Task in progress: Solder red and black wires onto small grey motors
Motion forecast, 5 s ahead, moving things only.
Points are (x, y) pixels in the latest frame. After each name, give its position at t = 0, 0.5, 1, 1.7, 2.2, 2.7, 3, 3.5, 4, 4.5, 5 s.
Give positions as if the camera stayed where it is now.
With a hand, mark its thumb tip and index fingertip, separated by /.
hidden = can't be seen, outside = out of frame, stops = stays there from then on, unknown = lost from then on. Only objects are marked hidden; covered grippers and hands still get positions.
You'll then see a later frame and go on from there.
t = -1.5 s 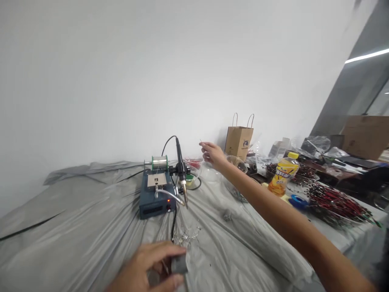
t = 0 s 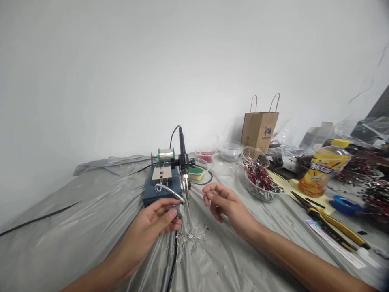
red wire with metal contact: (205, 195) (200, 200) (201, 204) (198, 206) stops
right hand: (207, 193)/(206, 193) (203, 200)/(200, 200) (202, 204)/(202, 207) (201, 206)/(200, 209) (202, 208)/(200, 210) stops

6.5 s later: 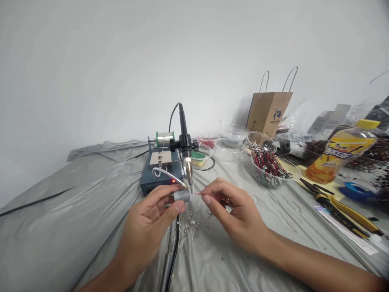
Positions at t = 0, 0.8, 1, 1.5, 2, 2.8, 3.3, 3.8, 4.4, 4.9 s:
small grey motor: (182, 196) (182, 197) (182, 196) (182, 198) (182, 198) (181, 200) (183, 214) (185, 229) (189, 240) (190, 252)
red wire with metal contact: (201, 194) (201, 194) (202, 195) (202, 196) (202, 197) (201, 199) (208, 217) (214, 236) (222, 248) (227, 271)
black wire with connector: hidden hidden hidden hidden hidden hidden hidden hidden (274, 146) (269, 168)
right hand: (205, 197)/(202, 198) (205, 197)/(202, 198) (205, 197)/(202, 200) (205, 200)/(202, 201) (206, 200)/(203, 202) (207, 198)/(205, 202) (255, 153)/(250, 157) (260, 162)/(268, 164) (271, 145)/(275, 151) (271, 156)/(270, 163)

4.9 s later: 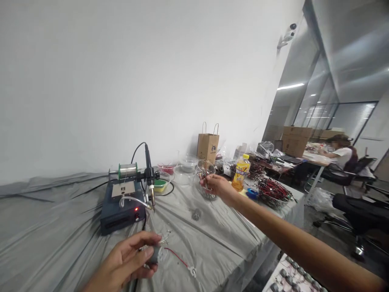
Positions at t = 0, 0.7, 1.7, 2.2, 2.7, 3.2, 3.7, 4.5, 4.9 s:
small grey motor: (153, 255) (146, 287) (149, 259) (126, 270) (139, 239) (139, 228) (140, 225) (145, 217) (145, 217)
red wire with metal contact: (178, 256) outside (173, 273) outside (161, 253) (162, 228) (160, 221) (161, 216) (160, 220)
black wire with connector: (205, 183) (175, 225) (164, 231) (175, 179) (178, 189) (171, 192) (175, 190) (164, 203) (163, 206)
left hand: (153, 243)/(157, 240) outside/(155, 275) (148, 257)/(153, 246) (119, 263)/(133, 253) (139, 230)/(140, 228) (139, 220)/(136, 221) (144, 222)/(141, 217) (147, 217)/(142, 212) (148, 217)/(141, 212)
right hand: (204, 176)/(206, 180) (184, 220)/(175, 218) (165, 231)/(163, 231) (173, 175)/(174, 176) (174, 181)/(175, 182) (172, 190)/(169, 190) (175, 185)/(171, 187) (168, 201)/(165, 203) (166, 204)/(165, 207)

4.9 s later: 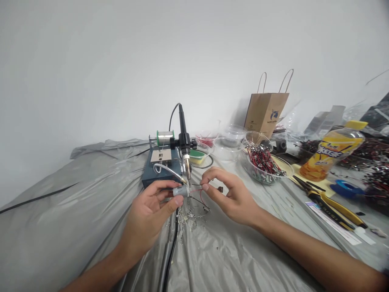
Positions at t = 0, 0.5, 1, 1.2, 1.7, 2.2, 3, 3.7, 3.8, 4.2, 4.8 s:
red wire with metal contact: (198, 201) (197, 205) (197, 207) (197, 207) (197, 207) (198, 208) (197, 209) stops

